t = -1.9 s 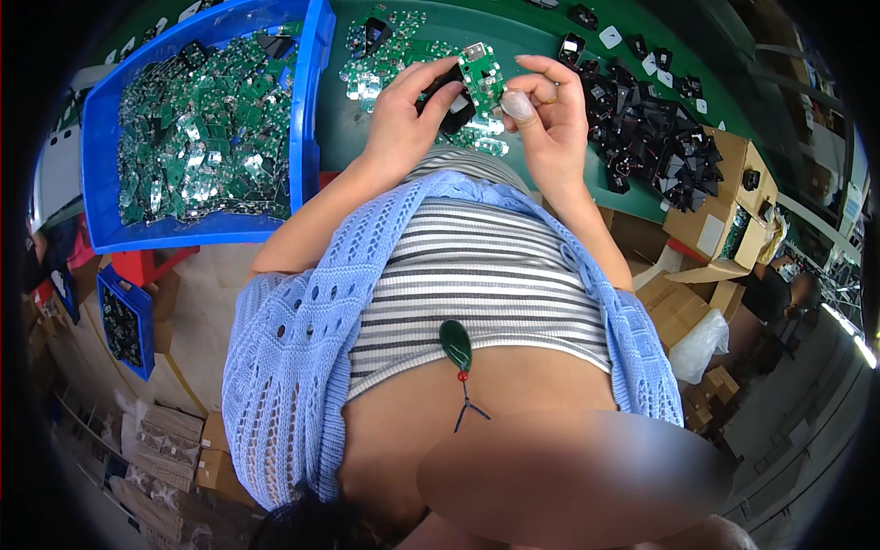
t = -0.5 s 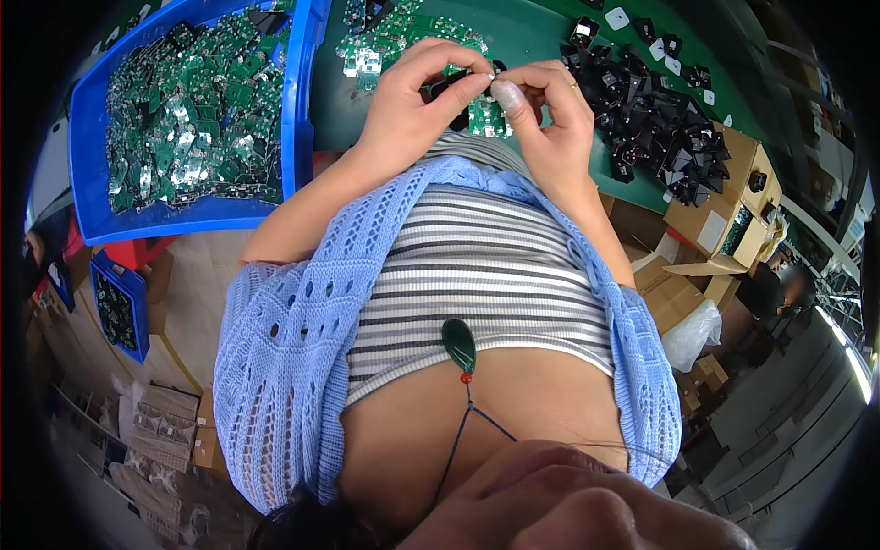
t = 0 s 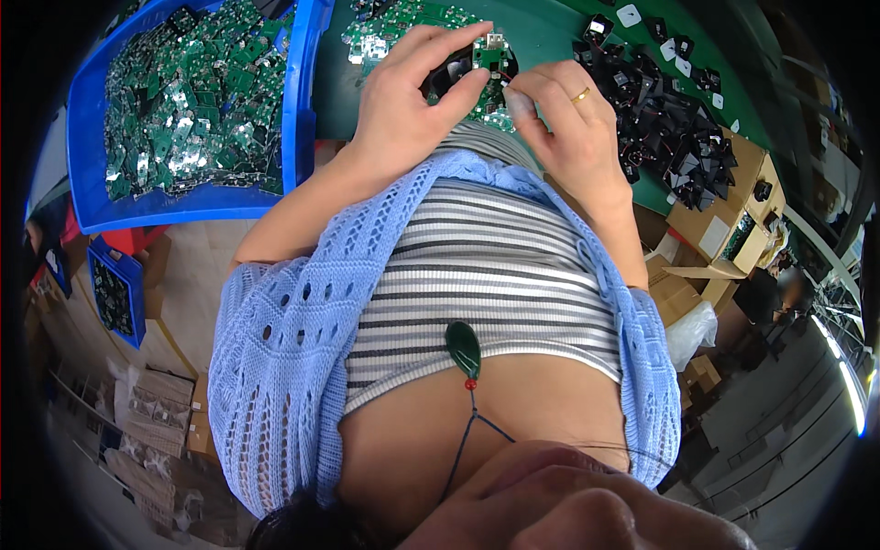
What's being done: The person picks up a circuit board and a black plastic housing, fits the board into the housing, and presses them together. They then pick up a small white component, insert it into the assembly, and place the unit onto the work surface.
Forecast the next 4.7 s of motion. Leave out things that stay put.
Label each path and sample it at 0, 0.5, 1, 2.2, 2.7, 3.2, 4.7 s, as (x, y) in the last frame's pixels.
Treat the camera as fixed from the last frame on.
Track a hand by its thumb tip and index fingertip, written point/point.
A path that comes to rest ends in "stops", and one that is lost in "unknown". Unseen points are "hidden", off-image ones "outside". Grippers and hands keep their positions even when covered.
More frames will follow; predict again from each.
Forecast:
black plastic housing: (465, 74) (456, 69) (457, 73) (475, 53) (491, 55) (490, 52) hidden
green circuit board: (491, 69) (485, 57) (482, 57) (493, 68) (511, 59) (490, 52) hidden
left hand: (481, 79)/(491, 32) (479, 64)/(491, 21) (488, 63)/(494, 30) (474, 56)/(478, 28) (488, 55)/(492, 38) (478, 45)/(478, 30) outside
right hand: (515, 96)/(524, 85) (508, 86)/(511, 71) (510, 93)/(497, 75) (525, 83)/(541, 51) (514, 69)/(521, 62) (493, 55)/(496, 51) outside

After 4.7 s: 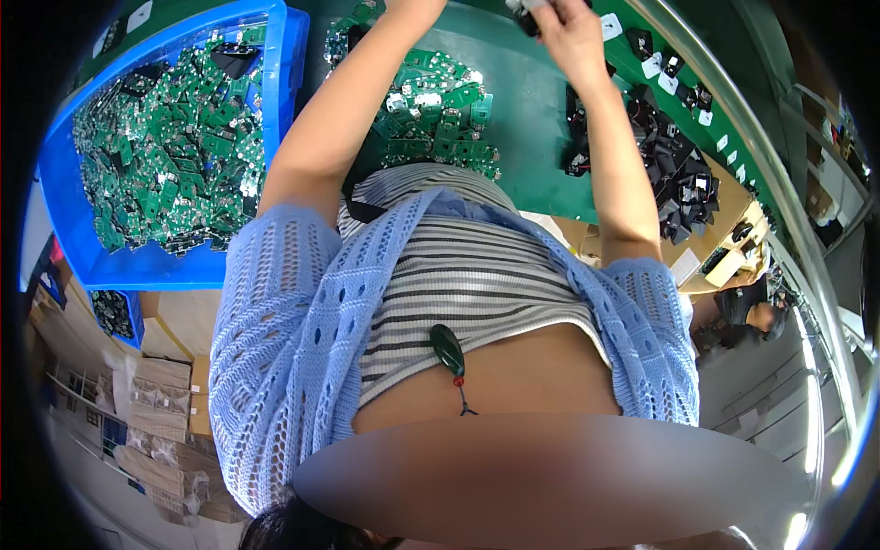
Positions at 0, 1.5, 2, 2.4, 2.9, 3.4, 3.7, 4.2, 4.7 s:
black plastic housing: (528, 15) (431, 95) (483, 128) (455, 115) (452, 123) (495, 137) (469, 147) (470, 159) (468, 147)
green circuit board: hidden (478, 103) (513, 151) (538, 141) (504, 141) (490, 146) stops
left hand: outside (420, 102)/(439, 99) (473, 132)/(470, 114) (455, 120)/(439, 102) (462, 125)/(450, 103) (485, 150)/(480, 110) (484, 150)/(482, 119) (484, 156)/(492, 143) (490, 153)/(488, 139)
right hand: outside (507, 111)/(506, 98) (508, 156)/(520, 143) (560, 166)/(566, 143) (537, 166)/(543, 150) (514, 163)/(531, 144) (503, 148)/(516, 133) (510, 162)/(516, 157) (498, 161)/(510, 152)

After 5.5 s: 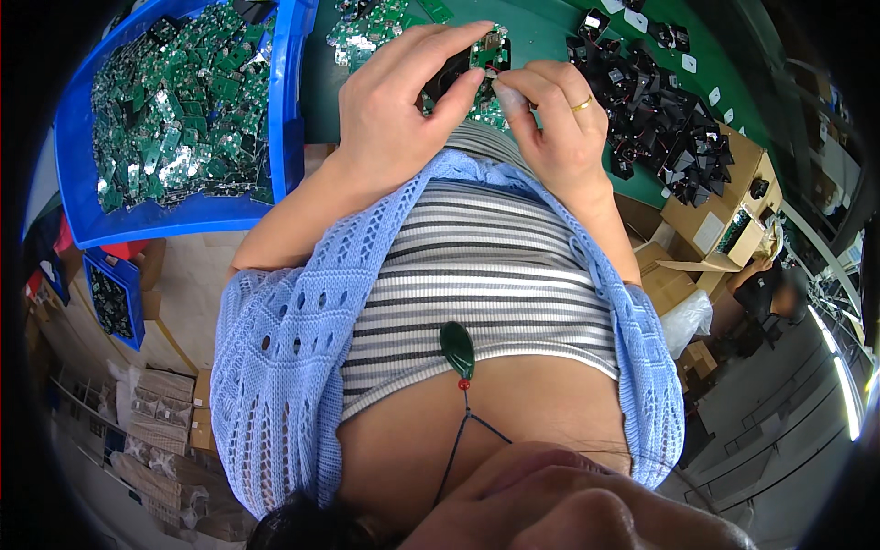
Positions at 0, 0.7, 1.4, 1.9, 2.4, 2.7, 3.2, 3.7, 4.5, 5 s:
black plastic housing: (465, 74) (459, 67) (481, 63) (461, 68) (460, 70) (478, 76) (468, 51) (464, 30) (446, 16) hidden
green circuit board: (485, 65) (478, 62) (490, 65) (470, 81) (476, 77) (490, 68) (475, 52) (467, 32) (447, 16) hidden
left hand: (477, 73)/(487, 33) (467, 69)/(475, 28) (479, 65)/(486, 26) (463, 64)/(469, 44) (459, 68)/(444, 47) (474, 70)/(463, 54) (469, 52)/(458, 36) (460, 31)/(447, 17) (437, 10)/outside outside
right hand: (503, 89)/(509, 75) (496, 94)/(534, 49) (498, 79)/(512, 48) (493, 96)/(511, 67) (489, 84)/(496, 74) (495, 77)/(504, 72) (481, 62)/(489, 55) (472, 42)/(480, 32) outside outside

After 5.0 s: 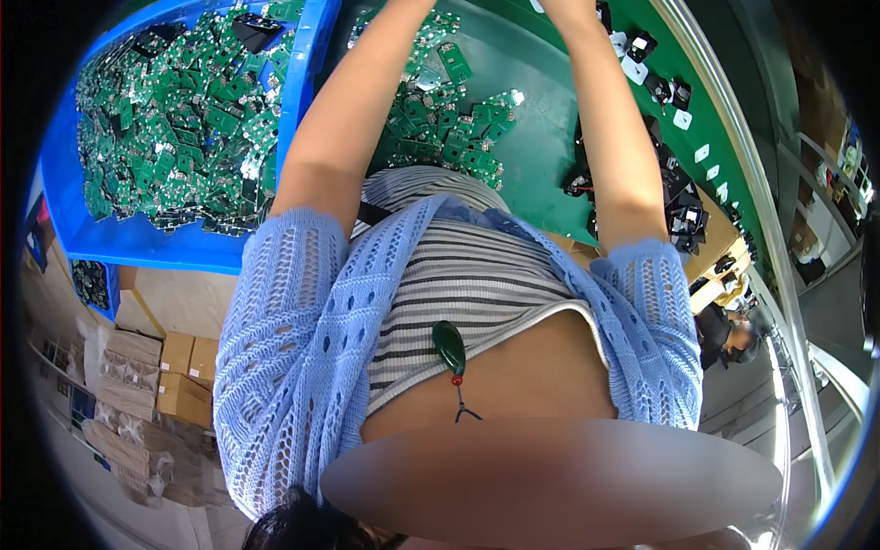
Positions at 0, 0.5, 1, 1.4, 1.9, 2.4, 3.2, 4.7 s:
black plastic housing: hidden (461, 131) (434, 159) (439, 155) (428, 150) (410, 107) (486, 165) (482, 149)
left hand: outside (456, 126)/(459, 114) (438, 159)/(441, 140) (434, 151)/(436, 137) (426, 146)/(428, 133) (402, 106)/(401, 97) (486, 158)/(485, 140) (485, 149)/(490, 139)
right hand: outside (487, 137)/(481, 128) (504, 89)/(511, 67) outside outside (495, 57)/(519, 40) (530, 150)/(537, 125) (563, 227)/(599, 200)

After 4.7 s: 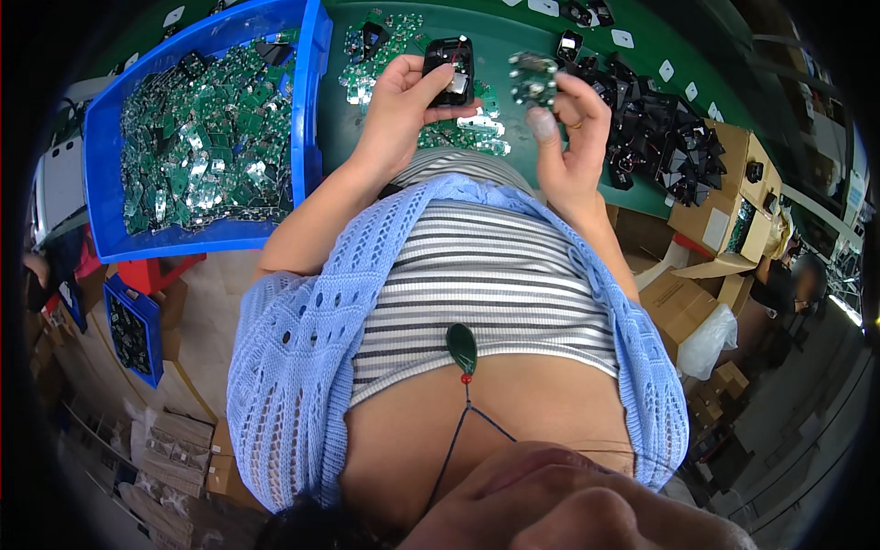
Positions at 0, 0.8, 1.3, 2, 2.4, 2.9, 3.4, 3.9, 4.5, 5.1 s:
black plastic housing: (448, 71) (457, 92) (456, 95) (456, 98) (457, 98) (459, 112) (463, 97) (448, 86) (458, 102) (460, 133)
green circuit board: (533, 81) (490, 69) (484, 79) (488, 80) (489, 95) (482, 87) (488, 79) (475, 89) (469, 106) (472, 131)
left hand: (448, 67)/(454, 66) (460, 85)/(451, 75) (460, 87)/(450, 80) (458, 92)/(450, 84) (453, 89)/(461, 83) (462, 97)/(469, 88) (461, 88)/(467, 77) (459, 85)/(450, 68) (456, 95)/(461, 70) (465, 118)/(476, 97)
right hand: (535, 108)/(557, 75) (514, 94)/(520, 66) (512, 98)/(512, 71) (518, 97)/(514, 73) (528, 101)/(516, 78) (526, 93)/(511, 71) (527, 87)/(514, 69) (491, 112)/(501, 79) (476, 125)/(488, 102) (474, 133)/(474, 125)

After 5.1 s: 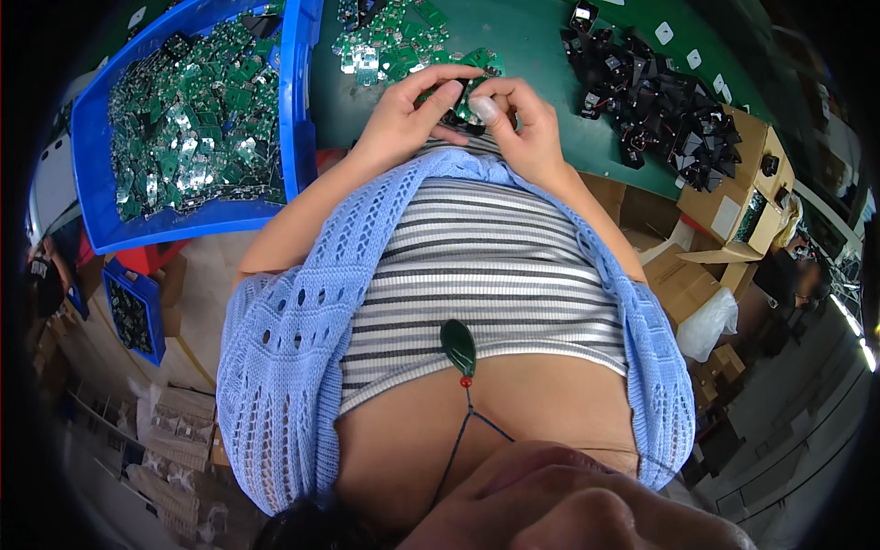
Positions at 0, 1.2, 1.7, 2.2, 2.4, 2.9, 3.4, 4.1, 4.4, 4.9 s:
black plastic housing: (459, 104) (452, 96) (470, 94) (460, 85) (482, 85) (417, 99) (380, 129) (436, 85) (459, 117) (479, 108)
green circuit board: (473, 103) (466, 83) (463, 69) (455, 72) (466, 62) (397, 85) (368, 120) (420, 70) (466, 91) (483, 90)
left hand: (465, 88)/(478, 66) (481, 116)/(469, 42) (451, 75)/(463, 65) (467, 101)/(452, 43) (470, 95)/(463, 52) (422, 86)/(419, 76) (390, 123)/(388, 109) (443, 71)/(439, 63) (480, 103)/(470, 77) (489, 110)/(483, 86)
right hand: (475, 105)/(475, 96) (490, 66)/(490, 57) (490, 51)/(489, 45) (465, 40)/(462, 36) (487, 35)/(482, 30) outside outside (498, 41)/(500, 26) (479, 81)/(472, 68) (514, 74)/(508, 60)

